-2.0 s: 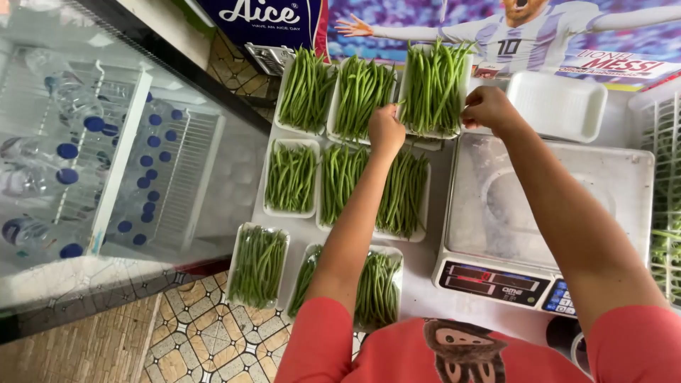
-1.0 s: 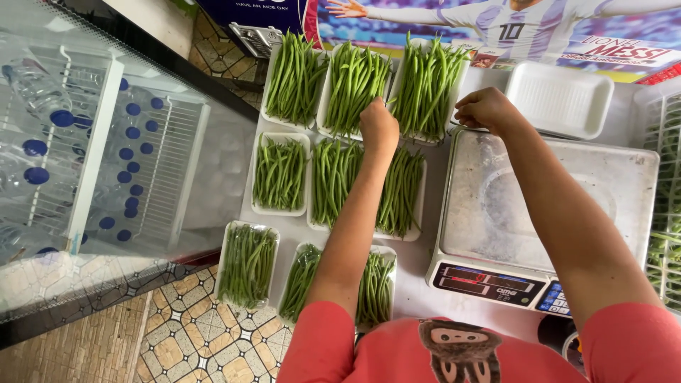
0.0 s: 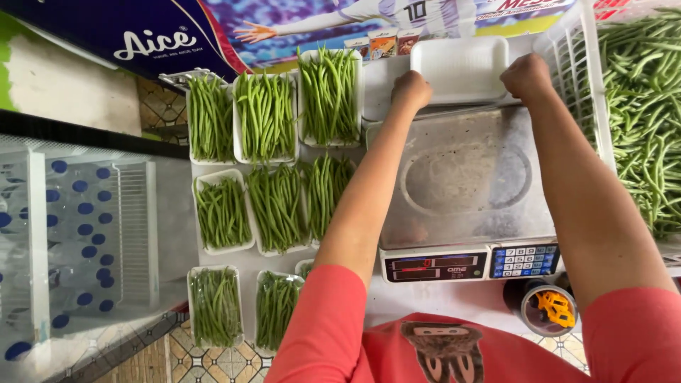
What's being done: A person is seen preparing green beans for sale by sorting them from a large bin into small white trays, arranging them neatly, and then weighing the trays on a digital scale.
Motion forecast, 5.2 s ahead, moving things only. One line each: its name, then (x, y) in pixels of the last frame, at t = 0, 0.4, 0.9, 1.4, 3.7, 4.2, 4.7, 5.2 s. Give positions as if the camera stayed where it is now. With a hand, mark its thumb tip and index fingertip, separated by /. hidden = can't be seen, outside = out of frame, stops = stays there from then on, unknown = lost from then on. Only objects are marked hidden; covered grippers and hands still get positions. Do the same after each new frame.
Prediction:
empty white foam tray: (460, 70) (468, 54) (463, 172) (478, 207) (474, 216) stops
left hand: (423, 86)/(420, 92) (417, 71)/(411, 70) (403, 182)/(400, 180) (432, 190)/(422, 184) outside/(680, 254) outside outside outside
right hand: (512, 77)/(508, 87) (520, 56)/(532, 50) (519, 187)/(526, 186) (514, 250)/(523, 240) outside outside (654, 146)/(662, 140) outside

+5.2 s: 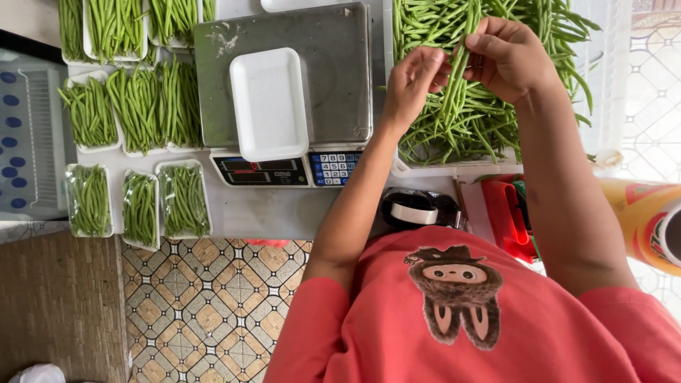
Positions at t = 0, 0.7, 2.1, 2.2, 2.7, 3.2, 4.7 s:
bunch of green beans: (458, 70) (452, 50) (430, 61) (428, 61) (427, 65) (423, 62) (398, 62)
left hand: (438, 60)/(446, 67) (446, 64)/(449, 51) (441, 48)/(451, 51) (438, 47)/(448, 49) (440, 50)/(448, 53) (427, 45)/(436, 54) (389, 39)/(402, 52)
right hand: (466, 39)/(472, 44) (476, 30)/(477, 35) (462, 79)/(472, 84) (469, 73)/(473, 86) (462, 66)/(471, 73) (472, 43)/(477, 38) (428, 83)/(433, 65)

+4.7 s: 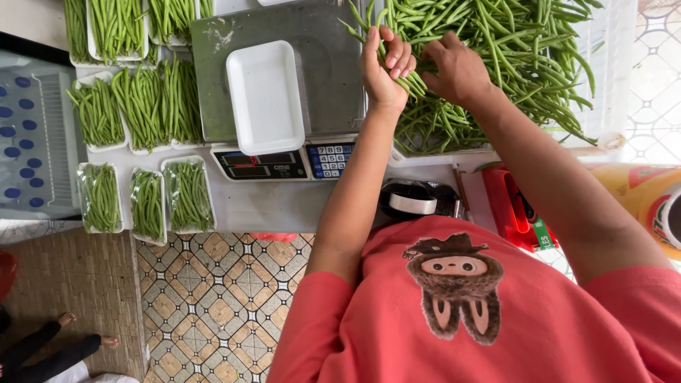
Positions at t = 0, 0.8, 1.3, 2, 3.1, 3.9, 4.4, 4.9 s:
bunch of green beans: (387, 53) (389, 52) (389, 48) (430, 49) (434, 59) (402, 53) (400, 52) (406, 42)
left hand: (377, 30)/(391, 43) (377, 30)/(393, 43) (384, 30)/(399, 43) (449, 43)/(444, 49) (447, 46)/(448, 45) (413, 30)/(409, 33) (405, 29)/(403, 39) (432, 35)/(425, 42)
right hand: (424, 74)/(428, 56) (428, 71)/(412, 15) outside/(475, 4) (452, 32)/(455, 42) (448, 41)/(442, 35) (470, 31)/(457, 25) (427, 66)/(425, 65) (467, 18)/(468, 22)

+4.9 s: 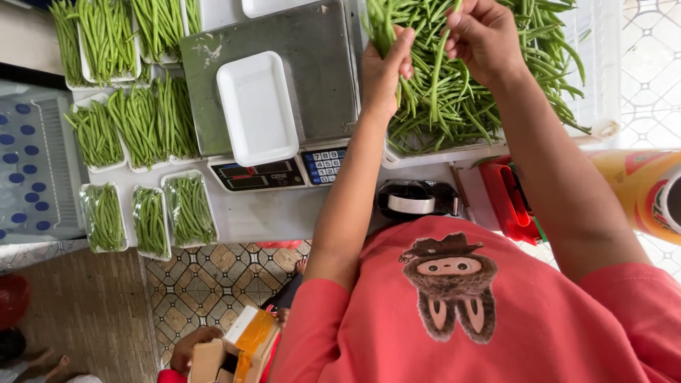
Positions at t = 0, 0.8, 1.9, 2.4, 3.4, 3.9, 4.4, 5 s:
bunch of green beans: (387, 45) (391, 58) (392, 57) (392, 57) (411, 62) (409, 63) (395, 60) (392, 59)
left hand: (412, 36)/(406, 43) (397, 36)/(395, 21) (401, 36)/(400, 23) (400, 35)/(398, 33) (438, 53)/(430, 50) (422, 55)/(422, 53) (409, 38)/(401, 55) (391, 33)/(400, 44)
right hand: (447, 16)/(447, 20) (430, 88)/(414, 59) (483, 12)/(475, 10) (413, 81)/(415, 75) (438, 33)/(430, 42) (466, 6)/(430, 33) (465, 9)/outside (459, 23)/(459, 31)

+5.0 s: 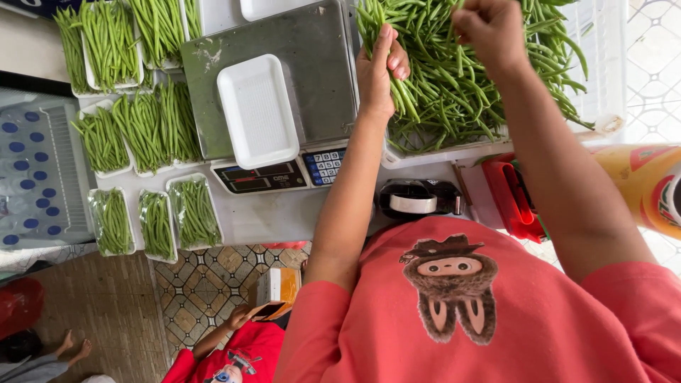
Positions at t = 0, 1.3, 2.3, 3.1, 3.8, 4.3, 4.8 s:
bunch of green beans: (388, 57) (385, 56) (400, 59) (389, 52) (366, 71) stops
left hand: (386, 31)/(396, 42) (391, 33)/(391, 36) (410, 44)/(415, 36) (391, 28)/(391, 20) (355, 44)/(359, 47) stops
right hand: (457, 18)/(457, 26) (433, 75)/(439, 62) (434, 57)/(427, 58) (432, 63)/(430, 78) (447, 50)/(436, 30) (416, 76)/(416, 69) (479, 22)/(482, 15)

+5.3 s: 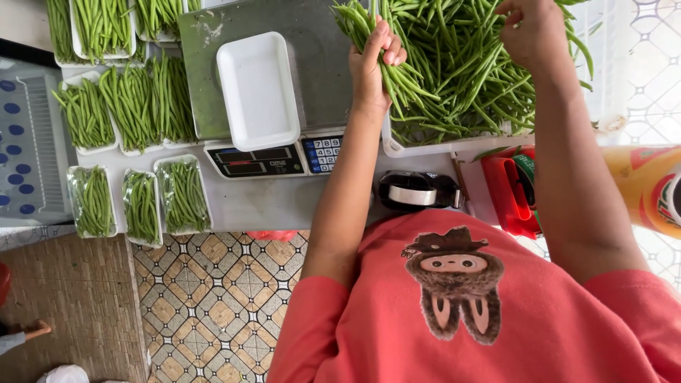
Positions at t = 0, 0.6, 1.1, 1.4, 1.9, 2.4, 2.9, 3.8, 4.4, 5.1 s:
bunch of green beans: (382, 54) (387, 56) (400, 52) (414, 50) (412, 53) (408, 55) (410, 54) (412, 57) (416, 54) (420, 56)
left hand: (386, 27)/(384, 37) (389, 27)/(387, 29) (412, 28)/(409, 14) (428, 21)/(428, 15) (420, 19)/(421, 14) (422, 25)/(422, 20) (426, 24)/(422, 17) (426, 27)/(424, 18) (434, 29)/(434, 30) (441, 47)/(446, 30)
right hand: (516, 26)/(499, 11) (485, 65)/(493, 48) (490, 47)/(484, 55) (446, 71)/(440, 84) (509, 37)/(510, 47) (496, 67)/(497, 68) (475, 64)/(471, 71) (482, 90)/(469, 69) (497, 36)/(501, 42) (500, 34)/(493, 31)

